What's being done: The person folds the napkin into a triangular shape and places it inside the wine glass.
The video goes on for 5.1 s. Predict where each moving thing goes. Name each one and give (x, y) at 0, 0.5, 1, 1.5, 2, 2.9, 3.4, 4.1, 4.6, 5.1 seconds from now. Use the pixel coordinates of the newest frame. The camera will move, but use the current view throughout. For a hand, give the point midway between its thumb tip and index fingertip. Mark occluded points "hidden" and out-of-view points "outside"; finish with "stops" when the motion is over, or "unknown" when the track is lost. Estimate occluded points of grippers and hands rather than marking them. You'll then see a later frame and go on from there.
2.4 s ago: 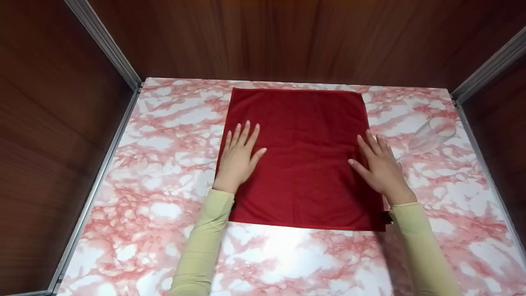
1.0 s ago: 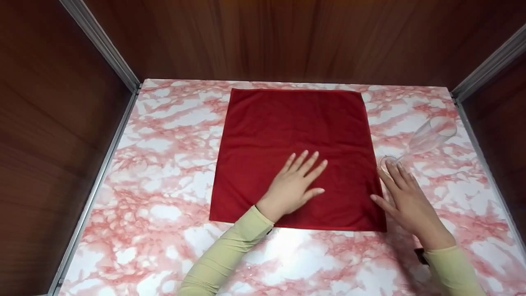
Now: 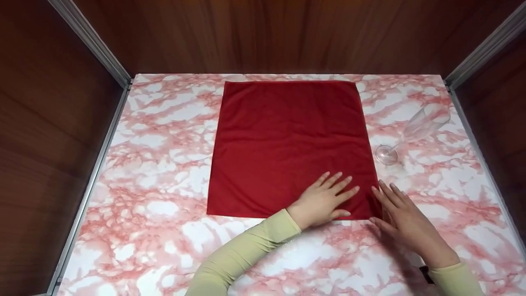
right hand: (374, 201) (374, 209) (375, 213) (377, 210) (377, 208) (373, 186) (366, 176) (362, 168) (353, 153) (336, 135)

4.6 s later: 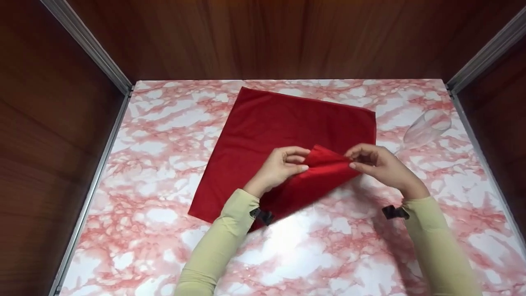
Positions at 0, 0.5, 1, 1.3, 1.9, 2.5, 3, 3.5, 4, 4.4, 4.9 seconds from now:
red satin napkin: (284, 154) (285, 153) (281, 150) (277, 146) (274, 137) (273, 139) (271, 141) (272, 135) (271, 138) (270, 147) (267, 157)
left hand: (313, 158) (299, 137) (282, 121) (270, 110) (253, 86) (249, 88) (247, 96) (246, 88) (244, 94) (245, 100) (241, 113)
right hand: (352, 160) (336, 142) (334, 135) (333, 125) (329, 108) (322, 102) (322, 100) (321, 97) (323, 99) (327, 114) (328, 124)

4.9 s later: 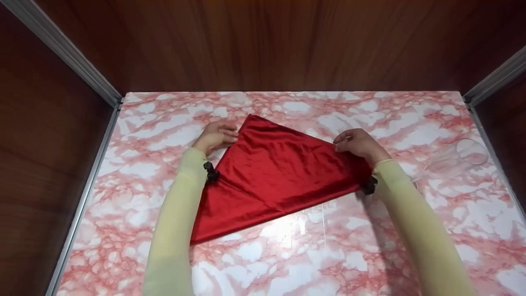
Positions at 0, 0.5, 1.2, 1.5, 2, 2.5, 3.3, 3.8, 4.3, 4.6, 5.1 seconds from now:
red satin napkin: (271, 178) (273, 191) (275, 191) (274, 189) (278, 185) stops
left hand: (242, 130) (248, 138) (235, 158) (235, 158) (237, 154) (234, 154) (229, 155) (240, 162) (286, 210) (298, 229) (299, 237)
right hand: (339, 143) (348, 165) (325, 150) (324, 152) (324, 148) (321, 144) (326, 145) (328, 138) (306, 187) (299, 219) (297, 231)

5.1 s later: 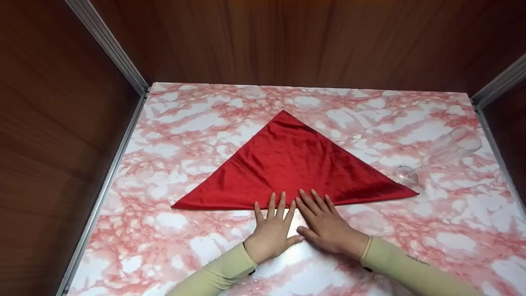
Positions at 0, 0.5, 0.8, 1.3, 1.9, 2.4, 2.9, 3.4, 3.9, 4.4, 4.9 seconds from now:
right hand: (301, 211) (319, 208) (332, 205) (350, 202) (368, 198) (369, 199) (351, 201) (340, 205) (294, 204) (287, 199) (288, 201)

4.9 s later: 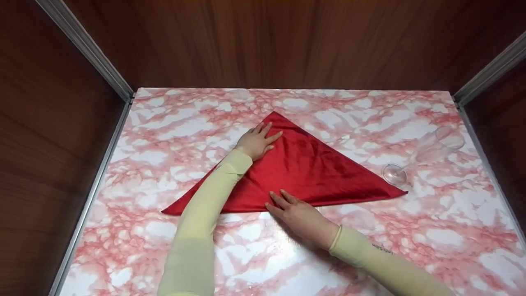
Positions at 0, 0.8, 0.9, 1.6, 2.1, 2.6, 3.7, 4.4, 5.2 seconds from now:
red satin napkin: (279, 170) (268, 164) (269, 164) (272, 157) (271, 153) (274, 159) (275, 159) (261, 170) (261, 170)
right hand: (279, 205) (280, 204) (272, 209) (274, 200) (287, 190) (299, 187) (288, 206) (306, 209) (295, 220)

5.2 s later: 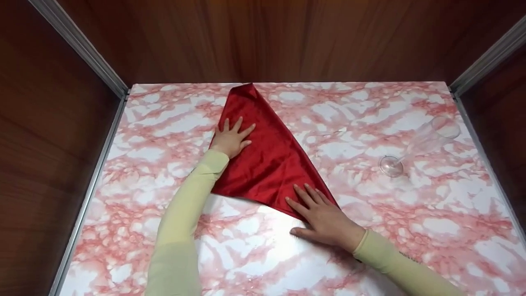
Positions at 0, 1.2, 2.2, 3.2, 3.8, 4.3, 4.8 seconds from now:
left hand: (257, 131) (239, 162) (237, 148) (224, 124) (218, 138) (215, 135) (208, 142)
right hand: (293, 213) (308, 209) (332, 219) (348, 214) (356, 186) (347, 187) (351, 173)

